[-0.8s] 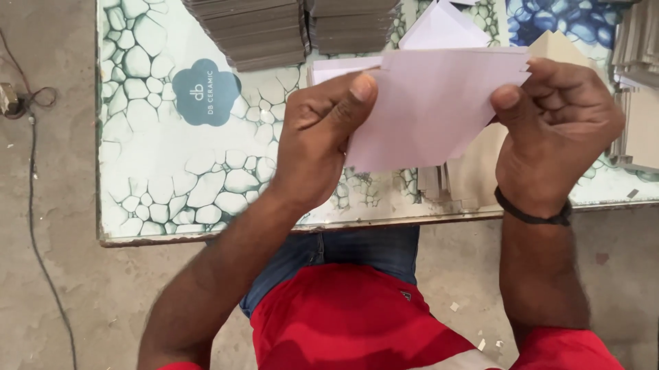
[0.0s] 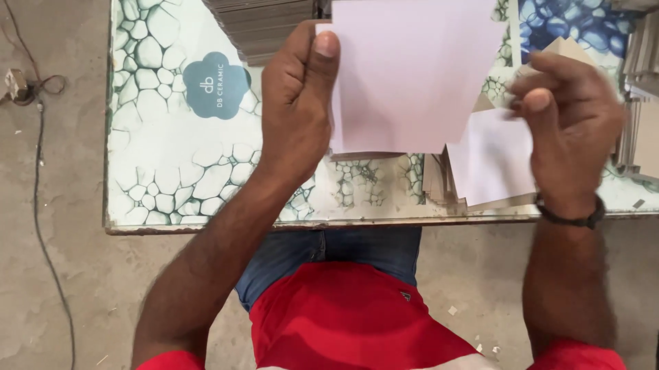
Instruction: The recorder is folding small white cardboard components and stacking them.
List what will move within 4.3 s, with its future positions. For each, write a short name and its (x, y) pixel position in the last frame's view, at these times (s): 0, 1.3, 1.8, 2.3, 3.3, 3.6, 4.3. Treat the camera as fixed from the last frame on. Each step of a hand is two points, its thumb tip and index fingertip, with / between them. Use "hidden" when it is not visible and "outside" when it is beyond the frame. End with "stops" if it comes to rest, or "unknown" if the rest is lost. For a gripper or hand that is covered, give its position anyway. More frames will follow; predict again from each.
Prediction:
white cardboard piece: (410, 74) (412, 104) (421, 81) (404, 73) (372, 104) stops
flat white cardboard blanks: (494, 156) (494, 156) (494, 156) (494, 156) (494, 156) (475, 165) (424, 118)
left hand: (325, 46)/(355, 70) (385, 102)/(388, 83) (357, 83)/(334, 10) (365, 73)/(336, 7) (333, 90)/(322, 65) (339, 93)/(333, 69) (386, 132)/(396, 111)
right hand: (495, 97)/(516, 65) (442, 89)/(445, 63) (503, 93)/(464, 39) (446, 72)/(467, 25) (472, 178)/(461, 93) (484, 218)/(460, 119) (458, 125)/(459, 100)

